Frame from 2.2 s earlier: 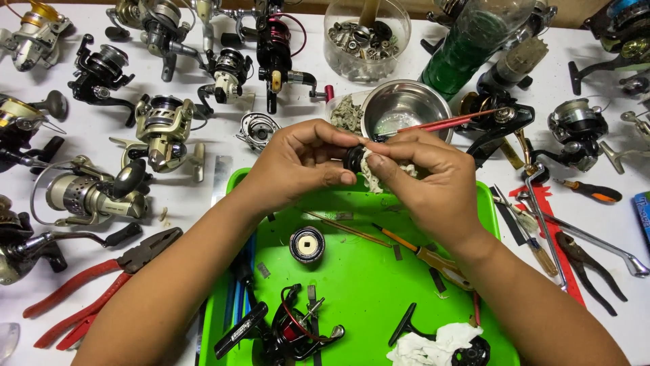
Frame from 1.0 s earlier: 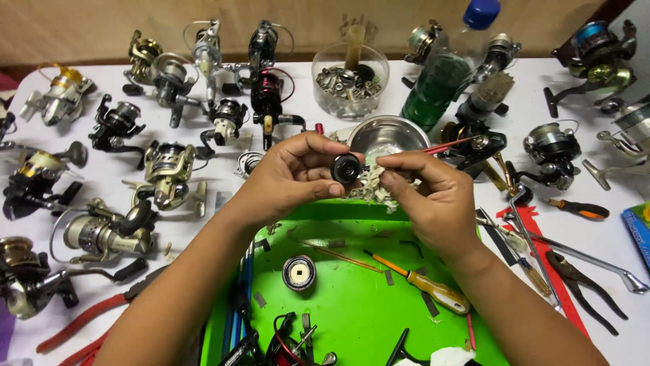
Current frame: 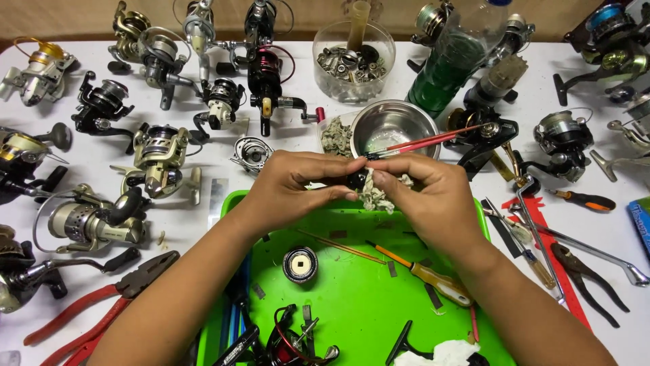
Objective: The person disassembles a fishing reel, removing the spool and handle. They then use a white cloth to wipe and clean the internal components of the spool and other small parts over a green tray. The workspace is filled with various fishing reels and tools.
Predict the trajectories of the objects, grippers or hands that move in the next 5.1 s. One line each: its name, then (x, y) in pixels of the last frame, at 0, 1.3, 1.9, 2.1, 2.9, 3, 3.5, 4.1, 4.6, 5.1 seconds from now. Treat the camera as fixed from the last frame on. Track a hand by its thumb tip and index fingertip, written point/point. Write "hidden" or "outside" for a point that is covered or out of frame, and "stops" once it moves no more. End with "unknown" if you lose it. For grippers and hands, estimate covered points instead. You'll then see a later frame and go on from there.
left hand: (354, 196)/(357, 164) (350, 187)/(358, 157) (354, 190)/(360, 161) (354, 193)/(362, 163) (357, 197)/(361, 161) (353, 196)/(358, 162) (354, 205)/(361, 170) (357, 209)/(363, 176) (351, 195)/(359, 161) (351, 189)/(361, 159)
right hand: (376, 175)/(370, 169) (380, 171)/(381, 159) (371, 179)/(373, 168) (371, 180)/(366, 178) (370, 180)/(367, 168) (366, 186)/(364, 168) (358, 198)/(365, 178) (355, 200)/(365, 190) (371, 181)/(368, 170) (377, 179)/(375, 164)

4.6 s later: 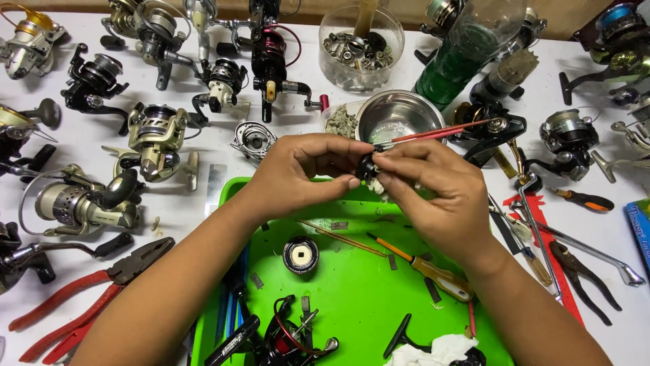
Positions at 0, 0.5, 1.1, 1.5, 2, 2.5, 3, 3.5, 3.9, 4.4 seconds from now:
small black round drag knob: (367, 168) (369, 169) (368, 170) (368, 171) (372, 164) (369, 167) (369, 170) (364, 174) (363, 185) (365, 171)
soiled crumpled tissue wad: (382, 183) (390, 182) (388, 183) (386, 183) (393, 185) (393, 184) (391, 180) (385, 187) (387, 196) (395, 186)
left hand: (358, 185)/(368, 150) (360, 179)/(373, 147) (363, 178)/(381, 152) (363, 178)/(382, 153) (367, 182)/(379, 145) (361, 179)/(370, 154) (362, 182)/(367, 158) (360, 192)/(358, 166) (364, 197)/(361, 182) (360, 176)/(358, 176)
right hand: (381, 171)/(379, 159) (387, 170)/(386, 154) (386, 169)/(382, 164) (383, 165)/(381, 162) (392, 164)/(391, 152) (389, 167)/(388, 157) (388, 165)/(382, 154) (379, 172)/(371, 164) (376, 183)/(369, 179) (371, 182)/(375, 159)

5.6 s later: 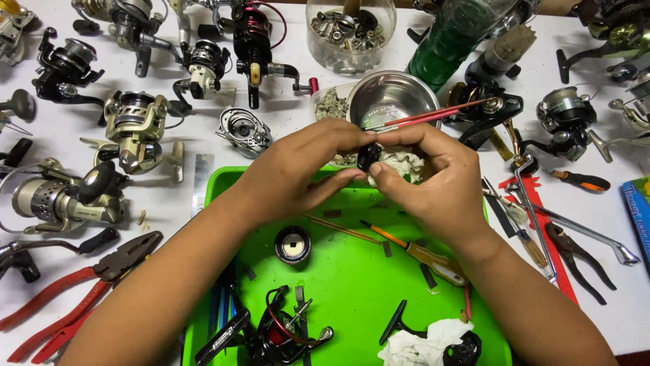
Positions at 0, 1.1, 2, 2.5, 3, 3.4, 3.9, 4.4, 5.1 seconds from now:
small black round drag knob: (369, 157) (369, 156) (365, 150) (361, 158) (360, 156) (361, 153) (360, 158) (361, 155) (347, 132)
soiled crumpled tissue wad: (400, 166) (405, 174) (390, 166) (385, 167) (381, 168) (377, 170) (376, 172) (405, 152) (390, 167)
left hand: (362, 176)/(370, 139) (360, 174)/(365, 142) (354, 167)/(359, 140) (355, 170)/(361, 153) (354, 167)/(360, 150) (355, 165)/(355, 146) (353, 159)/(358, 149) (351, 159)/(358, 148) (336, 141)/(334, 129)
right hand: (374, 165)/(379, 140) (373, 166)/(378, 150) (375, 156)/(377, 146) (380, 169)/(366, 166) (376, 164)/(366, 159) (377, 158)/(371, 146) (377, 161)/(370, 155) (401, 136)/(403, 114) (381, 154)/(376, 138)

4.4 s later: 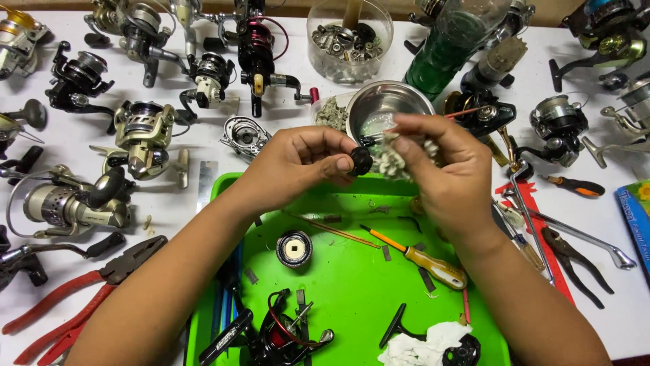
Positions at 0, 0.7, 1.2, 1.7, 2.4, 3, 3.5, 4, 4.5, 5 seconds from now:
small black round drag knob: (360, 161) (345, 139) (334, 134) (337, 139) (341, 143) (357, 162) (363, 164) (360, 166) (359, 175) (362, 163)
soiled crumpled tissue wad: (400, 157) (386, 171) (365, 238) (346, 288) stops
clean white tissue: (424, 345) (424, 345) (424, 345) (424, 345) outside (383, 170) (365, 167) (356, 165) (348, 161) (374, 166)
left hand: (349, 164)/(356, 154) (336, 148)/(333, 136) (329, 146)/(326, 116) (335, 155)/(340, 125) (340, 162)/(345, 129) (355, 184)/(357, 146) (354, 178)/(362, 152) (354, 171)/(349, 163) (359, 171)/(349, 171) (359, 176)/(371, 147)
right hand: (397, 143)/(399, 122) (379, 160)/(374, 144) (382, 261)/(344, 211) (366, 279)/(351, 234) outside/(446, 359) (381, 151)/(388, 142) (369, 170)/(376, 165) (368, 175)/(369, 167) (359, 191)/(366, 176) (372, 161)/(376, 156)

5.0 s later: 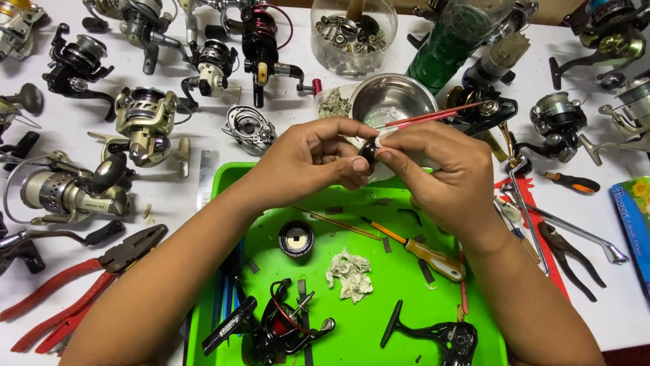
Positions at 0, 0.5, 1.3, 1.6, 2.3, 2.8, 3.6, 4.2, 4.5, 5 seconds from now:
small black round drag knob: (368, 154) (364, 152) (364, 153) (364, 155) (358, 149) (366, 140) (369, 142) (364, 150) (361, 151) (358, 146)
clean white tissue: (387, 153) (387, 162) (375, 141) (369, 139) (373, 134) (394, 164) (398, 163) (396, 155) (385, 170) (374, 174)
left hand: (365, 166)/(376, 138) (359, 163)/(368, 146) (361, 160)/(356, 165) (362, 156)/(359, 168) (357, 159)/(375, 149) (356, 153)/(374, 136) (356, 153)/(376, 131) (365, 159)/(372, 142) (362, 153)/(362, 148) (361, 148)/(359, 142)
right hand: (379, 151)/(382, 146) (380, 151)/(387, 148) (373, 170)/(371, 160) (375, 178)/(371, 167) (373, 164)/(364, 146) (381, 153)/(383, 140) (387, 147)/(389, 133) (381, 143)/(382, 145) (381, 143)/(385, 137) (369, 157)/(374, 151)

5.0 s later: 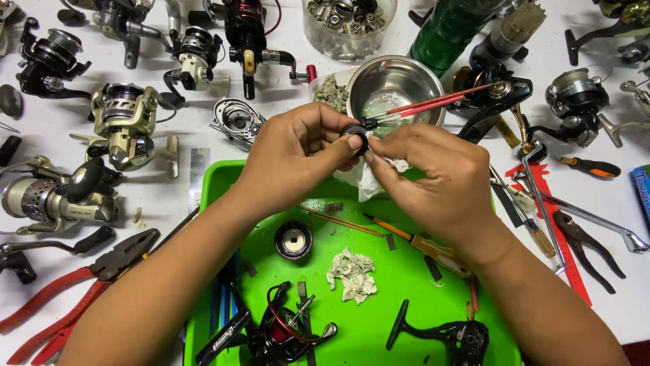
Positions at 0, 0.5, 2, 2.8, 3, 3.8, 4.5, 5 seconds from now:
clean white tissue: (373, 173) (380, 157) (388, 158) (376, 159) (382, 160) (382, 158) (387, 150) (385, 169)
left hand: (358, 142)/(356, 135) (357, 141)/(364, 124) (363, 143)/(366, 134) (358, 147)/(367, 128) (358, 144)/(364, 124) (364, 148)/(363, 129) (360, 142)/(361, 116) (364, 147)/(365, 126)
right hand: (367, 153)/(372, 145) (360, 148)/(365, 122) (367, 143)/(371, 123) (362, 145)/(361, 127) (362, 144)/(367, 129) (365, 145)/(366, 126) (385, 132)/(388, 124) (380, 138)/(383, 128)

